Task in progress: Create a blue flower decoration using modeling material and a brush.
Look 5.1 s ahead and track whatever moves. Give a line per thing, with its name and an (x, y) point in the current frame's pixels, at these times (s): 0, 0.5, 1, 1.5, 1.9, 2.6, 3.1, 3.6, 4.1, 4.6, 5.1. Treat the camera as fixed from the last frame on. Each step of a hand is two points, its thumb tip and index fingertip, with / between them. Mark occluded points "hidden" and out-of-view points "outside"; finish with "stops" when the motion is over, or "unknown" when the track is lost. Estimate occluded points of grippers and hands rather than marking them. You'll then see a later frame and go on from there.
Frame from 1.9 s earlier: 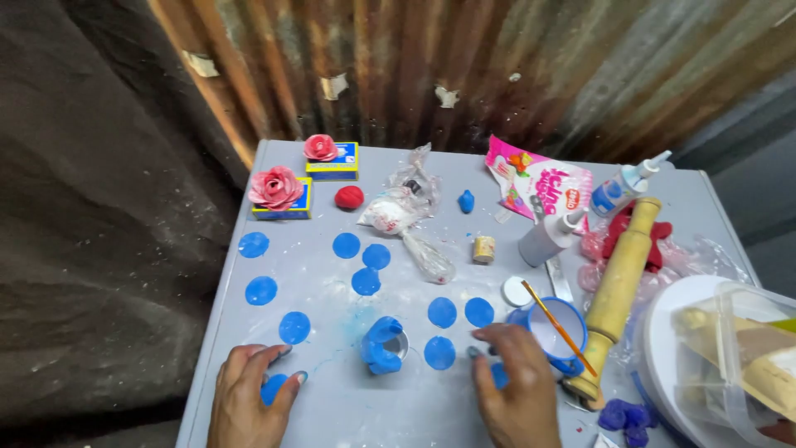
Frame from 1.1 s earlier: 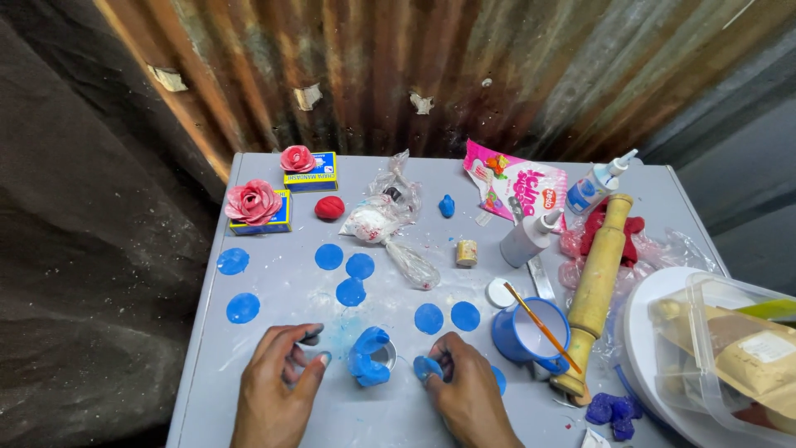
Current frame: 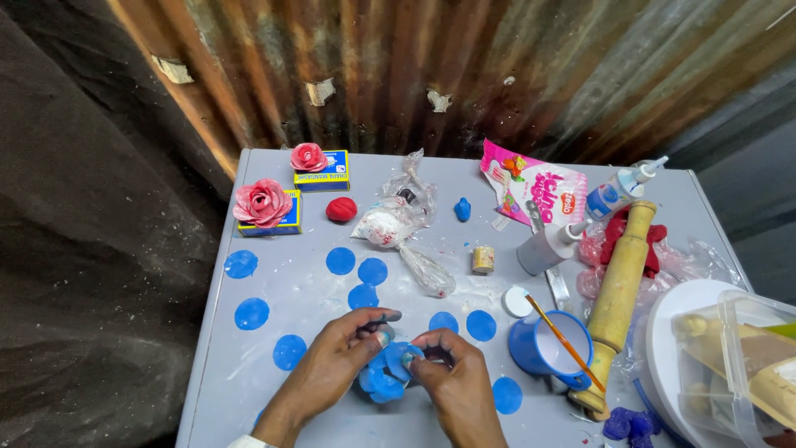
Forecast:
left hand: (382, 333)/(400, 314) (392, 361)/(403, 329) (387, 363)/(399, 347) (391, 363)/(399, 347) (391, 362)/(398, 346) (389, 357)/(391, 349) (387, 357)/(385, 347) (390, 353)/(396, 345) (385, 355)/(386, 352) (367, 349)/(374, 337) (344, 374)/(347, 360)
right hand: (410, 358)/(411, 349) (411, 359)/(412, 350) (413, 352)/(411, 348) (415, 346)/(411, 348) (414, 357)/(415, 353) (415, 372)/(424, 360) (411, 363)/(412, 346) (411, 363)/(411, 350) (415, 368)/(413, 357) (428, 366)/(421, 349) (414, 363)/(404, 345)

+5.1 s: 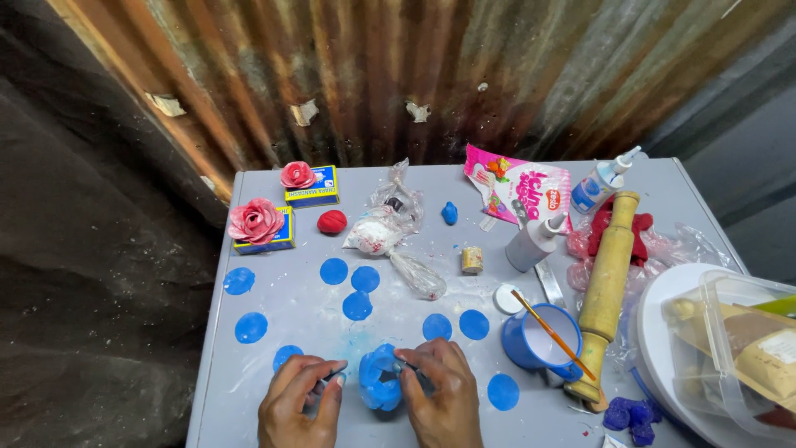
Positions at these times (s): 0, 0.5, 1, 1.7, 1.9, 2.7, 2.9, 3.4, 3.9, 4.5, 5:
left hand: (340, 379)/(342, 365) (329, 386)/(335, 375) (371, 372)/(372, 353) (373, 372)/(373, 352) (370, 373)/(373, 354) (364, 389)/(360, 363) (360, 394)/(364, 364) (361, 398)/(379, 392) (367, 400)/(380, 398) (374, 404)/(383, 403) (367, 402)/(378, 387)
right hand: (405, 363)/(395, 347) (404, 363)/(396, 343) (396, 370)/(384, 348) (400, 369)/(390, 347) (399, 368)/(389, 345) (415, 384)/(403, 361) (418, 392)/(404, 366) (415, 405)/(387, 393) (408, 404)/(386, 394) (408, 405)/(392, 399) (415, 404)/(396, 394)

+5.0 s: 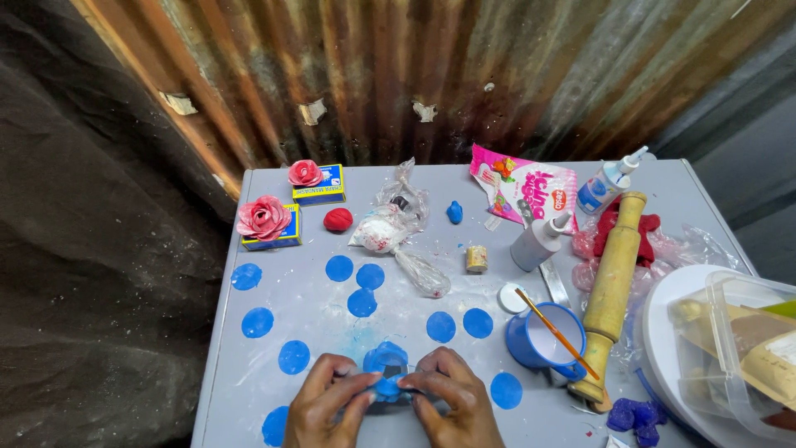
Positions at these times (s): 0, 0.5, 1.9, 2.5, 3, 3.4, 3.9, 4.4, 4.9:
orange paintbrush: (557, 333) (557, 333) (557, 333) (557, 333) (557, 333) (557, 333) (553, 326) (443, 372) (425, 360)
left hand: (366, 392)/(378, 377) (363, 385)/(375, 371) (372, 365)/(378, 352) (372, 366)/(374, 350) (371, 367)/(370, 348) (344, 403)/(322, 330) (374, 412)/(328, 325) (388, 398)/(329, 332) (381, 399)/(334, 333)
right hand: (414, 394)/(396, 385) (410, 397)/(392, 384) (398, 362)/(383, 344) (404, 364)/(401, 352) (413, 360)/(406, 351) (506, 374)/(496, 355) (562, 343)/(560, 327) (463, 376)/(452, 363) (439, 364)/(426, 352)

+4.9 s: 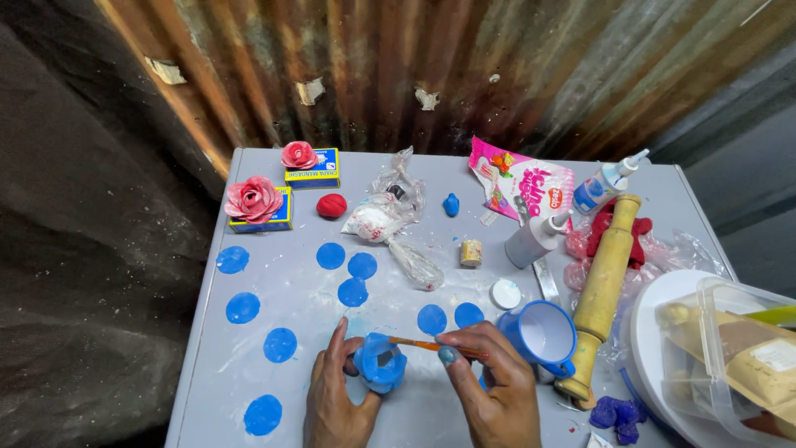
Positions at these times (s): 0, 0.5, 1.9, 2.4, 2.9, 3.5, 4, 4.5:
orange paintbrush: (438, 347) (457, 351) (502, 359) (449, 364) (451, 362) (454, 361) (430, 378) (431, 379)
left hand: (383, 384)/(337, 317) (383, 384)/(337, 316) (376, 393)/(348, 327) (379, 392)/(351, 331) (370, 395)/(352, 333) (380, 392)/(350, 333) (382, 398)/(345, 330) (379, 399)/(345, 328)
right hand: (452, 351)/(438, 339) (462, 354)/(450, 344) (528, 368)/(520, 348) (468, 369)/(457, 357) (477, 357)/(473, 356) (482, 359)/(474, 355) (440, 393)/(426, 376) (440, 393)/(428, 376)

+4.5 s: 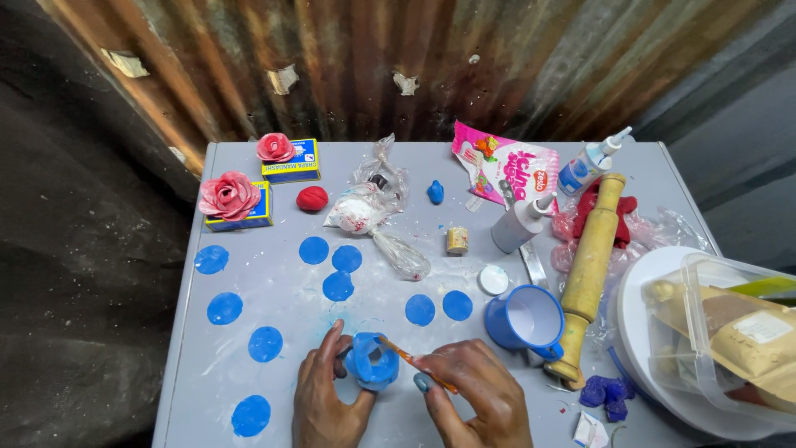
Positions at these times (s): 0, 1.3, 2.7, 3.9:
right hand: (428, 378)/(415, 362) (444, 368)/(435, 360) (424, 382)/(412, 372) (436, 373)/(428, 362)

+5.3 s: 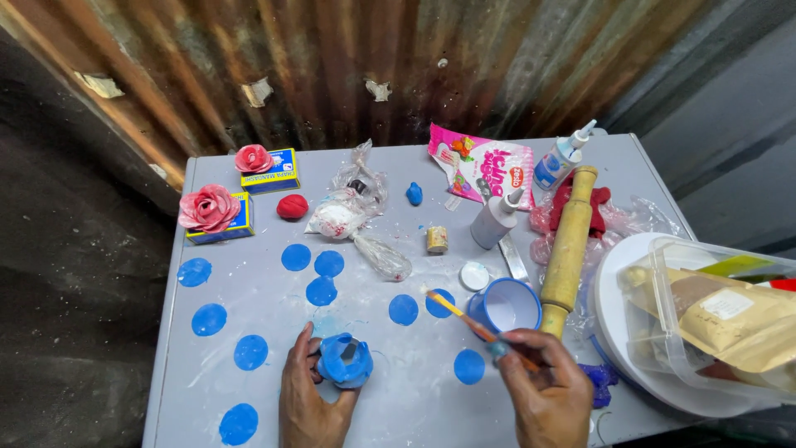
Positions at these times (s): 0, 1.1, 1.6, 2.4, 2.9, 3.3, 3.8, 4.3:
orange paintbrush: (483, 331) (518, 297) (526, 302) (509, 306) stops
left hand: (361, 378)/(303, 324) (319, 303)/(309, 282) (334, 300)/(322, 281) (298, 316)/(289, 289) (258, 339)/(251, 312) (264, 339)/(259, 312) (275, 339)/(268, 314) (275, 341)/(269, 317)
right hand: (504, 350)/(509, 340) (531, 315)/(544, 303) (546, 332)/(554, 320) (419, 329)/(410, 294) (411, 340)/(403, 317) (405, 335)/(397, 326) (398, 341)/(401, 329) (402, 340)/(403, 332)

